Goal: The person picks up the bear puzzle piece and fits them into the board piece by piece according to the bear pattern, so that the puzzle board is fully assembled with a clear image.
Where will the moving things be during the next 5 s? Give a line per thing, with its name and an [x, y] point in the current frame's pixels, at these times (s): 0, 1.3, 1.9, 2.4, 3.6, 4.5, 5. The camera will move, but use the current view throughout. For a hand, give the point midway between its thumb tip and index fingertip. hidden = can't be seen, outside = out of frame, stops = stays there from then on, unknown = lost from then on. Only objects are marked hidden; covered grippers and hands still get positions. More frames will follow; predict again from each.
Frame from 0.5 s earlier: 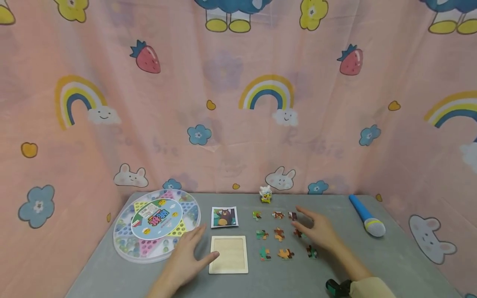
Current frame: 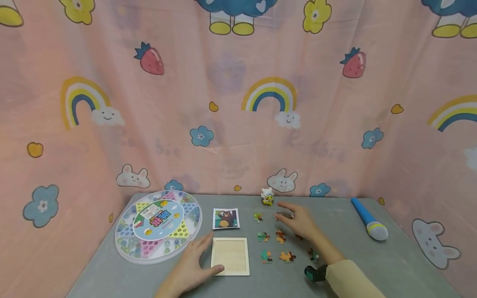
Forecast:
light green corner puzzle piece: [259, 218] [258, 217] [258, 217] [253, 217] [224, 242] [221, 244] [220, 245]
left hand: [226, 247] [229, 255] [229, 255] [229, 255] [230, 255] [230, 255] [233, 258]
right hand: [282, 208] [266, 217] [267, 216] [262, 218] [233, 241] [229, 244] [229, 243]

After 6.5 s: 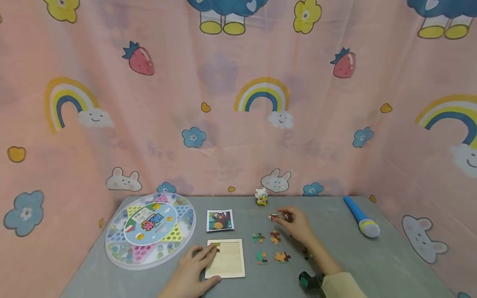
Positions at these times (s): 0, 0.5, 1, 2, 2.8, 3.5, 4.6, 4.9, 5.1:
brown bear face puzzle piece: [274, 218] [273, 217] [274, 217] [277, 214] [241, 229] [225, 245] stops
right hand: [282, 214] [283, 212] [281, 216] [283, 214] [248, 229] [233, 243] stops

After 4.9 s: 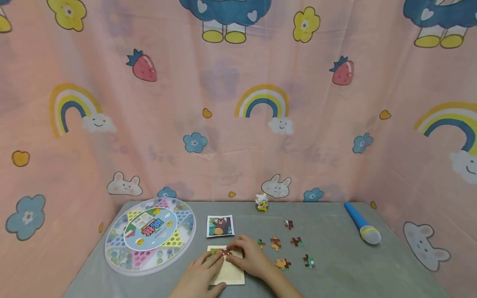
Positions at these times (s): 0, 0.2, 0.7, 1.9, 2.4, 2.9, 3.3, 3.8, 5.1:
dark brown corner puzzle piece: [288, 223] [288, 223] [288, 223] [288, 223] [288, 223] [289, 224] [289, 223] [289, 224] [256, 225]
right hand: [232, 252] [232, 252] [233, 251] [277, 222] [300, 218] [298, 223] [297, 223] [297, 223] [264, 224]

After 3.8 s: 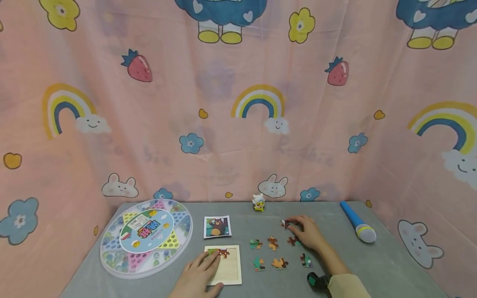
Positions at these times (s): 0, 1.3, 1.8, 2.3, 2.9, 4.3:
dark brown corner puzzle piece: [285, 223] [253, 225] [235, 240] [234, 251] stops
right hand: [294, 223] [261, 225] [241, 239] [240, 250] stops

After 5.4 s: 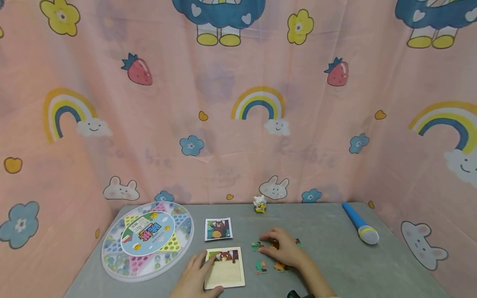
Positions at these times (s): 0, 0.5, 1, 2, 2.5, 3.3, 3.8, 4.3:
teal and brown edge puzzle piece: [256, 246] [256, 246] [256, 246] [233, 249] [218, 262] stops
right hand: [265, 243] [263, 245] [263, 244] [241, 247] [228, 261] stops

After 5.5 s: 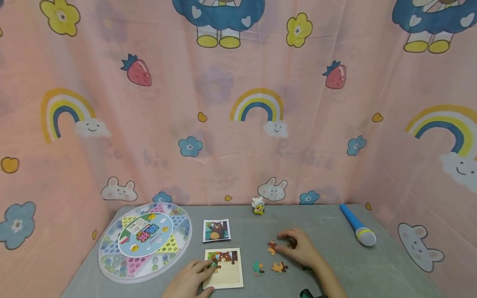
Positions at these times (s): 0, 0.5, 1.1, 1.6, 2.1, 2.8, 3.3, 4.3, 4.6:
orange and brown center puzzle piece: [272, 248] [273, 248] [271, 247] [272, 247] [272, 244] [267, 234] [252, 233] [226, 260] [225, 265]
right hand: [282, 239] [280, 245] [280, 245] [279, 245] [280, 243] [275, 232] [261, 232] [236, 258] [234, 264]

